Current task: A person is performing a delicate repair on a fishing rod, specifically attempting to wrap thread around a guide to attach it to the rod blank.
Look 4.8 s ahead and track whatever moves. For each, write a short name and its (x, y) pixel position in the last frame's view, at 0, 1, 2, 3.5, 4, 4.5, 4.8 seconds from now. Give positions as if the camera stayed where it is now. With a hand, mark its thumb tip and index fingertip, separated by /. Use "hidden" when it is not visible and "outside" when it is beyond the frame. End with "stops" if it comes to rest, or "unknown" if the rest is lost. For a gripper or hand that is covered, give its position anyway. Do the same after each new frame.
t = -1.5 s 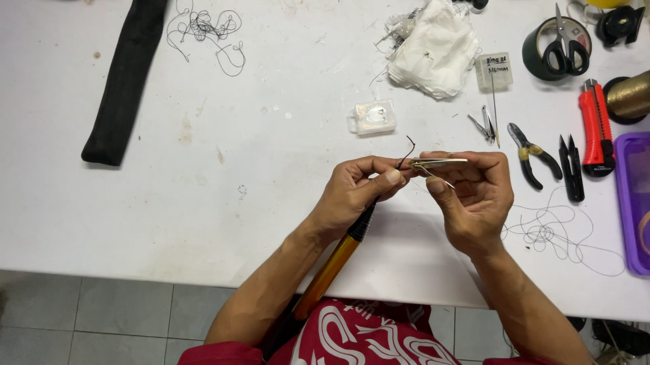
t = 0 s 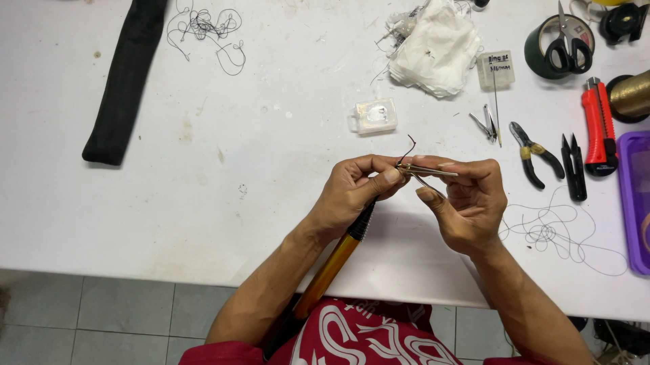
gold nail clipper: (425, 173) (484, 129) (469, 148) stops
left hand: (399, 173)/(402, 177) (397, 174)/(399, 180) (393, 168)/(399, 179) (396, 170)/(405, 167) (400, 178)/(404, 163) (398, 169)/(413, 170) (401, 172)/(413, 163)
right hand: (417, 194)/(444, 170) (472, 137)/(501, 125) (427, 171)/(422, 177) stops

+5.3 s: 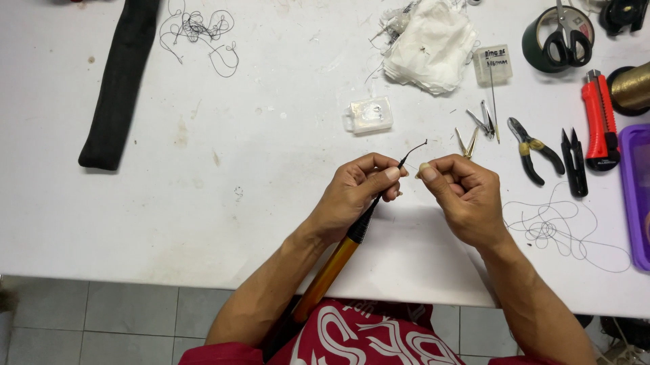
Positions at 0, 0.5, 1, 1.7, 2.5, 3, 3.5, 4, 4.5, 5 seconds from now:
orange and black fishing rod: (346, 247) (347, 249) (349, 250) (346, 247) (346, 248) (348, 248) (351, 249) (345, 255) (340, 264) (346, 257)

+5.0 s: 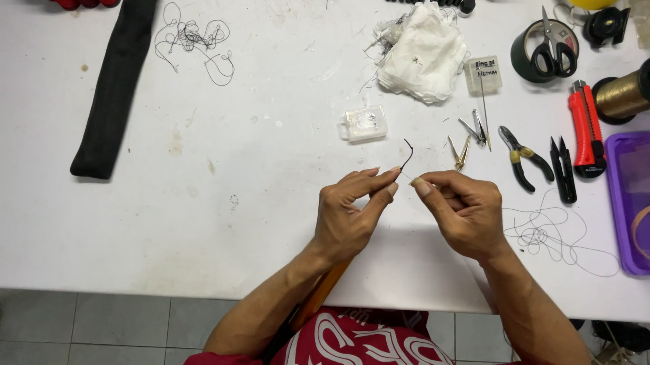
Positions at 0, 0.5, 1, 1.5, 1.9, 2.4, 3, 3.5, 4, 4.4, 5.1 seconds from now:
left hand: (395, 185)/(399, 169) (391, 183)/(394, 171) (388, 179)/(396, 176) (386, 178)/(397, 180) (387, 180)/(393, 176) (386, 178)/(399, 179) (391, 182)/(401, 182) (392, 179)/(410, 183) (392, 184)/(397, 179) stops

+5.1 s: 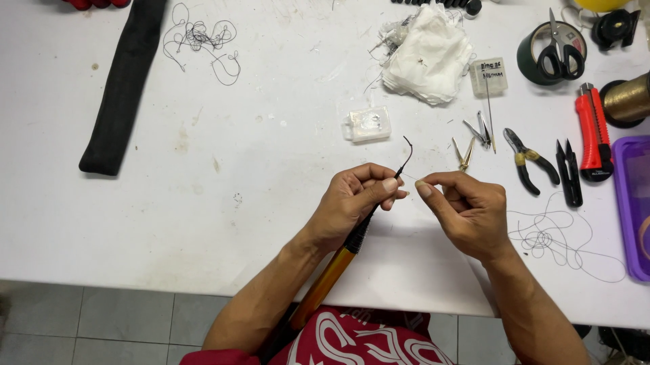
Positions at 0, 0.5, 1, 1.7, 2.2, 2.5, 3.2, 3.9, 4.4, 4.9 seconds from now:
left hand: (394, 182)/(402, 179) (392, 176)/(410, 179) (392, 186)/(394, 178) (390, 175)/(405, 184) (393, 179)/(408, 187) (397, 180)/(412, 179) (397, 179)/(410, 189) (398, 181)/(411, 189) (392, 178)/(404, 192) (388, 175)/(400, 187)
right hand: (421, 188)/(422, 188) (422, 187)/(421, 187) (423, 191)/(421, 190) (424, 188)/(422, 188) (423, 188)/(421, 188) (422, 188)/(420, 188) (422, 188)/(421, 188) (420, 187)/(418, 187) (420, 180)/(412, 184) (413, 181)/(407, 187)

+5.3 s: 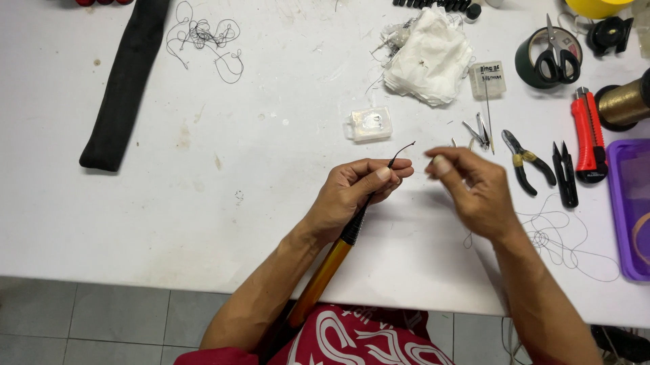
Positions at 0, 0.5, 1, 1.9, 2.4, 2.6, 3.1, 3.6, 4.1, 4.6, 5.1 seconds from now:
orange and black fishing rod: (338, 249) (331, 243) stops
long thin metal needle: (489, 117) (488, 104) (426, 123) (407, 132) (423, 143) (419, 166) (408, 166) (409, 167) (427, 157) (405, 128) (422, 137)
long thin black wrapping thread: (538, 239) (503, 224) (484, 220) (469, 217) (465, 217) (460, 228) (537, 232) (538, 233) (460, 228) (468, 217) (468, 217)
left hand: (389, 169)/(399, 181) (374, 163)/(384, 171) (366, 156)/(375, 167) (368, 158)/(376, 168) (369, 162)/(377, 169) (370, 161)/(381, 169) (371, 161)/(386, 166) (372, 161)/(383, 170) (370, 161)/(378, 172) stops
right hand: (435, 160)/(426, 153) (487, 105)/(495, 114) (426, 123)/(429, 127) (407, 129)/(410, 133) (428, 144)/(432, 150) (421, 169)/(427, 171) (413, 169)/(418, 169) (415, 171)/(419, 170) (435, 156)/(436, 162) (414, 128)/(414, 130) (427, 138)/(431, 143)

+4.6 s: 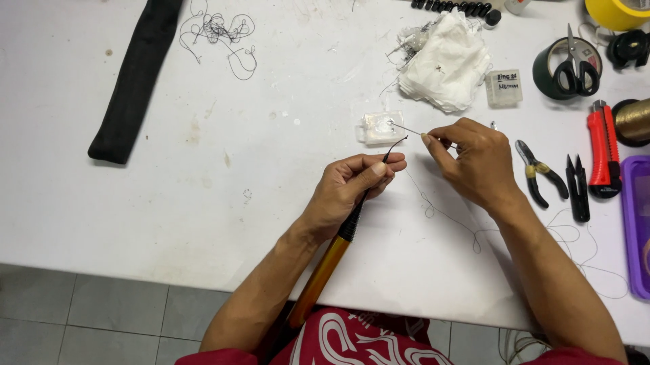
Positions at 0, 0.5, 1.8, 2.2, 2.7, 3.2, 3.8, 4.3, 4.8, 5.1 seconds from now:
long thin metal needle: (422, 135) (441, 146) (429, 178) (438, 176) (520, 105) (511, 117) (520, 124) stops
long thin black wrapping thread: (485, 230) (485, 230) (559, 252) (564, 253) (518, 235) (520, 238) (563, 258) (558, 259) (559, 259) (519, 242)
left hand: (384, 165)/(393, 175) (384, 167)/(392, 176) (388, 168)/(401, 174) (388, 167)/(398, 174) (387, 168)/(391, 179) (391, 169)/(396, 179) (401, 169)/(410, 181) (403, 174)/(410, 181) (405, 172)/(411, 180) (400, 173)/(403, 187)
right hand: (431, 135)/(431, 137) (445, 146)/(448, 152) (435, 180)/(438, 180) (442, 179)/(447, 177) (519, 108)/(524, 114) (496, 121)/(505, 125) (437, 160)/(430, 136) (402, 162)/(419, 120) (411, 165)/(434, 122) (466, 148)/(482, 139)

